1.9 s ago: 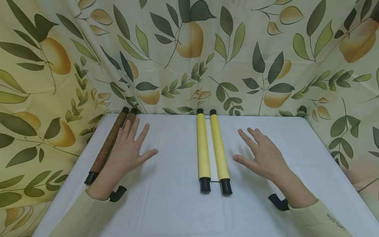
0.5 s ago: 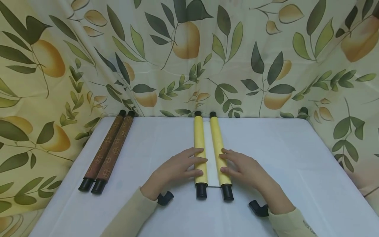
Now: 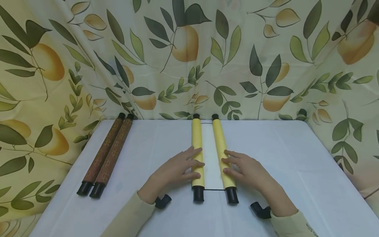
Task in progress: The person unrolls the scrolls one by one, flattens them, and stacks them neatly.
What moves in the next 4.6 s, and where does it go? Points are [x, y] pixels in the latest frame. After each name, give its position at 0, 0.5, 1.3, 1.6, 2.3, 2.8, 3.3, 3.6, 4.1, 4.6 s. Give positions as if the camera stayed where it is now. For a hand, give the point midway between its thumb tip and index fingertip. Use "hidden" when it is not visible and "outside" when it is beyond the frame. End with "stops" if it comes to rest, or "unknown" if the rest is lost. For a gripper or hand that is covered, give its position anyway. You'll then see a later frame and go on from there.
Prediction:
left hand: [208, 171] [206, 170] [201, 167] [200, 168] [198, 165] [197, 165] [195, 165] [195, 164] [193, 164] [189, 167]
right hand: [230, 166] [232, 167] [233, 167] [235, 167] [237, 168] [238, 169] [241, 167] [242, 168] [244, 169] [246, 171]

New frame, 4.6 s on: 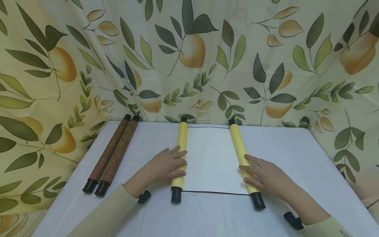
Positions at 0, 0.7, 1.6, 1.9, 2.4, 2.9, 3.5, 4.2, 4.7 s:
left hand: [192, 169] [189, 169] [184, 169] [183, 169] [179, 169] [178, 169] [178, 169] [174, 169] [172, 169]
right hand: [249, 174] [253, 174] [255, 173] [257, 173] [259, 173] [260, 173] [262, 173] [264, 172] [266, 173]

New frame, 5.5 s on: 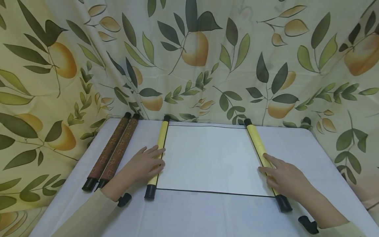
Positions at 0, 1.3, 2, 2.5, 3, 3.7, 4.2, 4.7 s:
left hand: [170, 167] [166, 166] [163, 167] [161, 167] [160, 167] [159, 166] [159, 166] [153, 161]
right hand: [269, 174] [275, 175] [278, 176] [279, 176] [281, 177] [283, 175] [282, 175] [266, 165]

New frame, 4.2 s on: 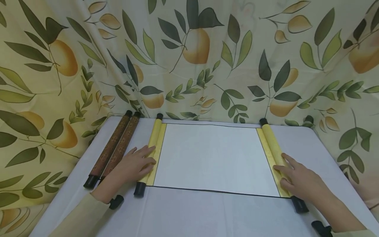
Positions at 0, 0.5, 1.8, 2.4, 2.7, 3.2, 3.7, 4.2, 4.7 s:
yellow scroll with black end caps: [212, 156] [253, 155] stops
brown patterned scroll with black end caps: [117, 147] [117, 147] [117, 147] [117, 153] [120, 152] [154, 148] [197, 147] [203, 146] [204, 146]
left hand: [160, 165] [154, 160] [115, 149] [120, 148] [122, 150] [156, 148] [199, 144] [204, 143] [204, 142]
right hand: [284, 174] [267, 164] [138, 148] [127, 151] [128, 149] [164, 149] [208, 145] [216, 144] [218, 144]

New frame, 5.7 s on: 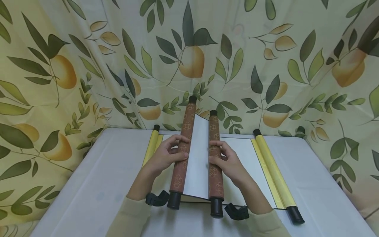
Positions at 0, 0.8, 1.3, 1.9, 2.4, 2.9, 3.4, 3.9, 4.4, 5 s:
left hand: [195, 149] [192, 148] [191, 147] [190, 147] [189, 146] [187, 146] [186, 145] [185, 144] stops

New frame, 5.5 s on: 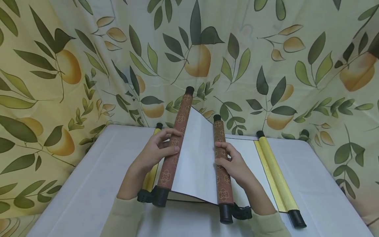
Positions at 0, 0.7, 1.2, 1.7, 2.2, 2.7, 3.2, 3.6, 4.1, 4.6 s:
brown patterned scroll with black end caps: [197, 154] [196, 154] [196, 154] [195, 153] [195, 153] [194, 152] [192, 152] [191, 151] [189, 150] [187, 149]
left hand: [186, 142] [184, 142] [183, 141] [182, 140] [179, 138] [178, 136] [175, 134] [171, 132] [166, 130] [162, 128]

